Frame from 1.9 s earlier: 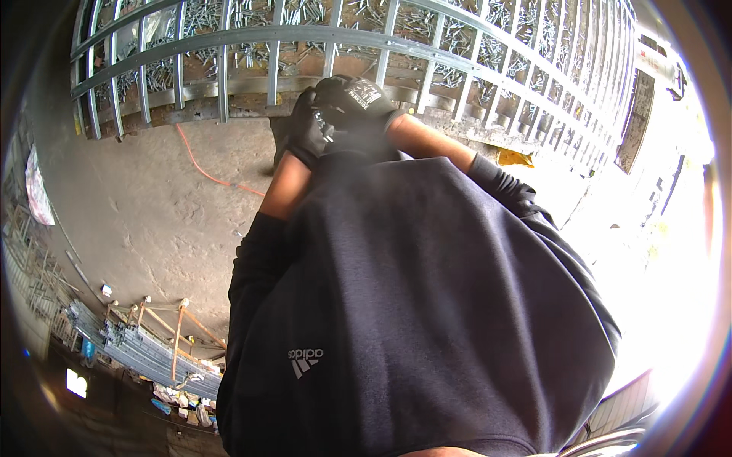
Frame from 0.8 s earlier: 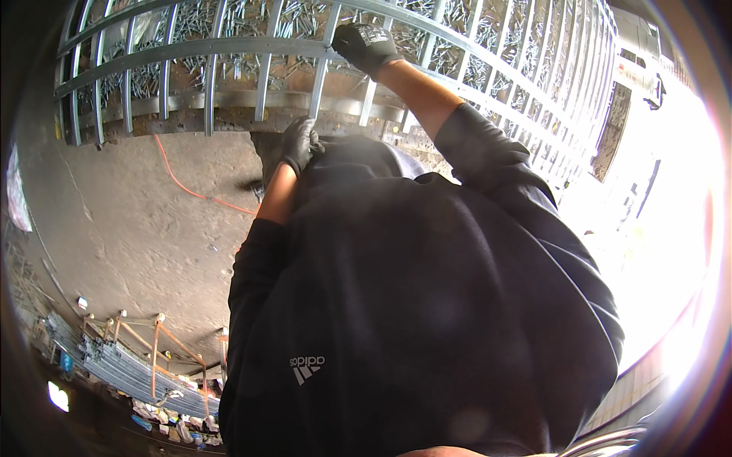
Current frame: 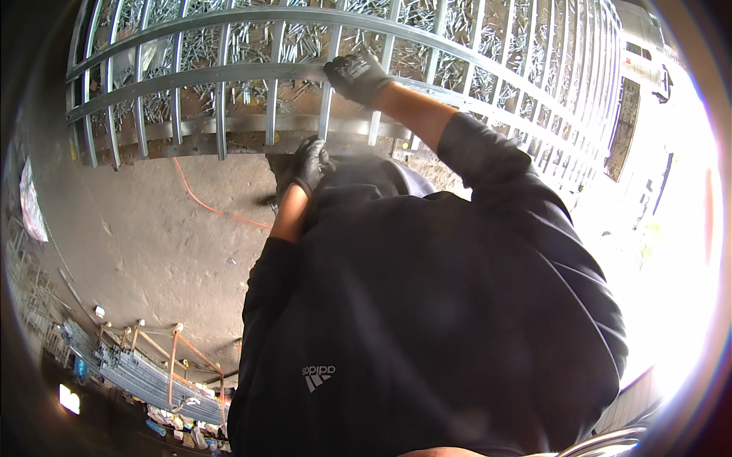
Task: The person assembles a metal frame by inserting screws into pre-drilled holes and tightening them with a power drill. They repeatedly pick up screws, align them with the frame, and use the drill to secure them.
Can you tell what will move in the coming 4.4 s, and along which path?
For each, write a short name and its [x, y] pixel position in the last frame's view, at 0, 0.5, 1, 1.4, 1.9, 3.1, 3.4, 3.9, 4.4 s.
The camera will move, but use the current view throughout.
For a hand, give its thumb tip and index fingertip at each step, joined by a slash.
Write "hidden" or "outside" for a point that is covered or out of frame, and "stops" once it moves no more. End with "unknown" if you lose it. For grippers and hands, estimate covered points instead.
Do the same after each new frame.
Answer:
handful of silver screws: hidden [291, 160] hidden hidden hidden hidden hidden hidden [259, 156]
left hand: [321, 141]/[323, 143] [266, 125]/[303, 127] [267, 114]/[285, 127] [218, 145]/[222, 149] [240, 145]/[241, 149] [243, 128]/[247, 126] [238, 133]/[241, 129] [216, 117]/[242, 119] [225, 114]/[266, 110]
right hand: [336, 76]/[340, 74] [299, 112]/[298, 94] [277, 125]/[275, 119] [246, 76]/[241, 72] [227, 62]/[239, 59] [214, 63]/[225, 59] [221, 74]/[228, 68] [221, 83]/[221, 78] [251, 136]/[249, 124]

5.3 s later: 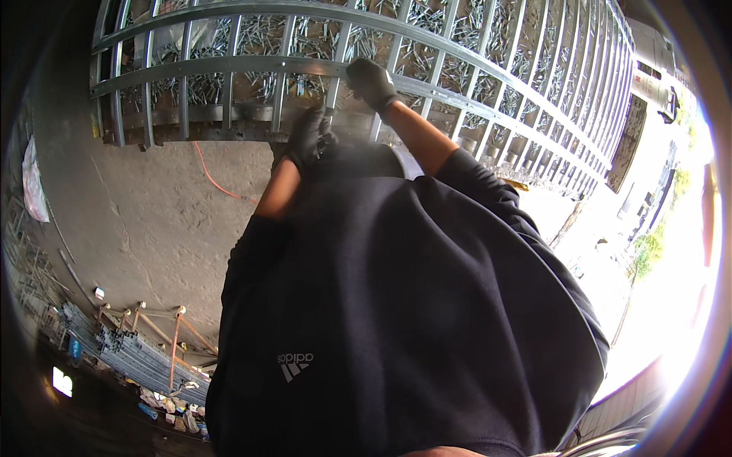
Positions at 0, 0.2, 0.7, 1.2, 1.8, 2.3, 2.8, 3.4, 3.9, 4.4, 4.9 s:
handful of silver screws: hidden hidden [298, 149] [294, 157] [263, 157] [221, 153] [200, 157] hidden hidden hidden hidden
left hand: [322, 105]/[333, 114] [289, 115]/[301, 119] [286, 118]/[301, 122] [280, 125]/[297, 130] [233, 111]/[279, 118] [217, 102]/[242, 122] [191, 103]/[220, 122] [199, 123]/[206, 128] [174, 133]/[184, 128] [196, 128]/[206, 127] [196, 123]/[210, 124]
right hand: [346, 81]/[346, 79] [342, 67]/[337, 65] [342, 58]/[336, 54] [327, 67]/[331, 65] [259, 132]/[258, 120] [212, 134]/[216, 128] [193, 155]/[200, 141] [204, 120]/[212, 118] [255, 60]/[268, 58] [240, 63]/[243, 61] [237, 61]/[239, 53]

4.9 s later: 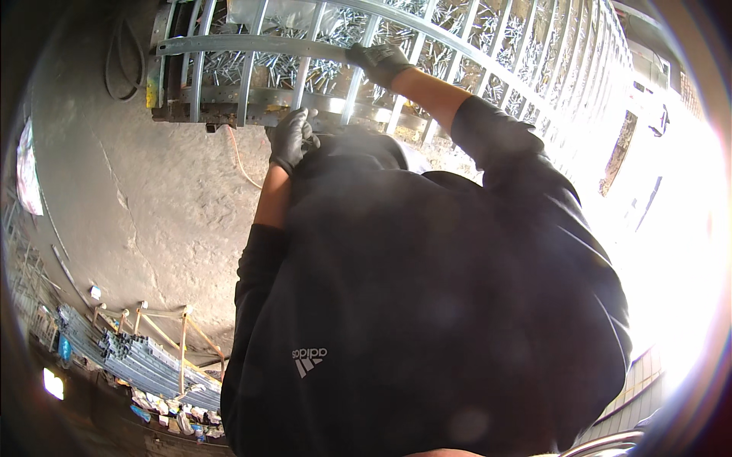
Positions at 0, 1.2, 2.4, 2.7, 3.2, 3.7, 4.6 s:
handful of silver screws: hidden [274, 137] hidden hidden hidden hidden [221, 139]
left hand: [302, 110]/[315, 113] [262, 105]/[275, 114] [274, 111]/[285, 117] [276, 112]/[286, 117] [254, 90]/[270, 98] [258, 82]/[268, 86] [214, 108]/[227, 113]
right hand: [356, 58]/[352, 49] [285, 79]/[289, 90] [324, 49]/[323, 47] [321, 49]/[322, 52] [278, 71]/[290, 55] [273, 78]/[272, 77] [263, 44]/[275, 45]

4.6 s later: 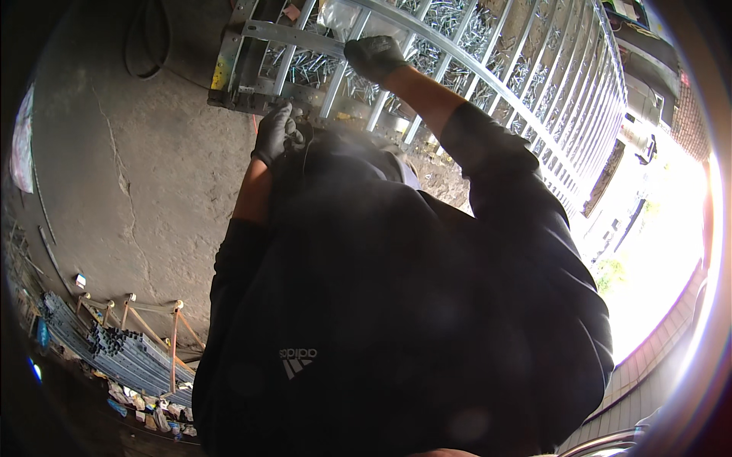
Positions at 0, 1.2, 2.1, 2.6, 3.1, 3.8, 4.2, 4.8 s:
handful of silver screws: [288, 137] [296, 117] [266, 124] [250, 128] [226, 139] [214, 146] [202, 152] [371, 162]
left hand: [286, 105]/[297, 112] [288, 78]/[307, 72] [267, 73]/[287, 78] [237, 111]/[252, 110] [212, 123]/[224, 120] [195, 129]/[210, 126] [190, 137]/[198, 121] [393, 143]/[401, 143]
right hand: [352, 55]/[359, 58] [300, 98]/[298, 86] [331, 47]/[326, 42] [308, 36]/[306, 31] [284, 39]/[286, 39] [295, 48]/[297, 44] [279, 43]/[287, 29] [394, 257]/[390, 253]

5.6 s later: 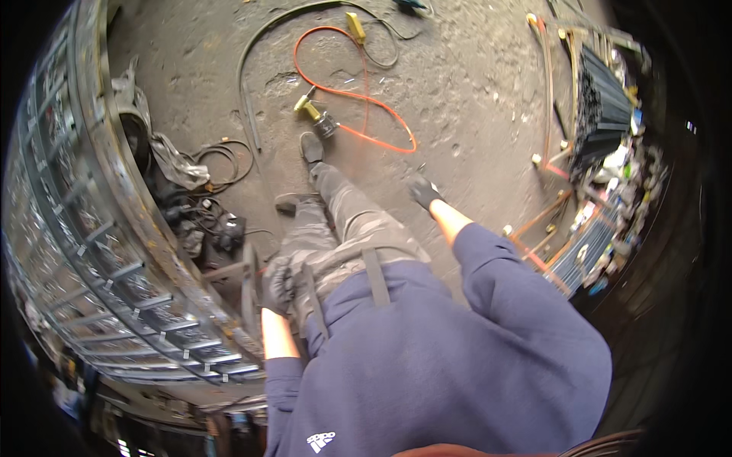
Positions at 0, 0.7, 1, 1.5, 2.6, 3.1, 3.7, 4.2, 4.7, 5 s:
blue corded power drill: [408, 5] [408, 5] [408, 5] [408, 5] outside hidden hidden hidden hidden hidden
left hand: [282, 260]/[289, 261] outside outside outside outside unknown
right hand: [410, 186]/[412, 182] [410, 122]/[407, 121] [415, 38]/[414, 34] outside outside unknown

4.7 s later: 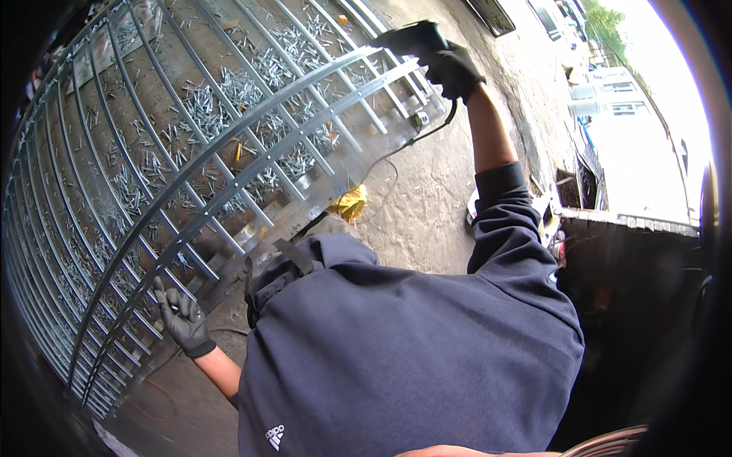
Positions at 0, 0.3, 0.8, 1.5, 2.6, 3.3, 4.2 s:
blue corded power drill: [416, 40] [371, 38] [361, 43] [356, 44] [351, 47] [352, 46] [347, 50]
handful of silver screws: [183, 310] [214, 328] [253, 316] hidden hidden hidden hidden
left hand: [158, 297]/[159, 276] [188, 322]/[195, 311] [228, 313]/[230, 300] [233, 227]/[246, 220] [359, 14]/[352, 12] [347, 11]/[339, 6] [342, 9]/[335, 9]
right hand: [424, 56]/[424, 53] [378, 48]/[377, 48] [368, 54]/[365, 52] [358, 52]/[356, 49] [355, 44]/[355, 45] [350, 38]/[352, 44] [348, 47]/[345, 54]

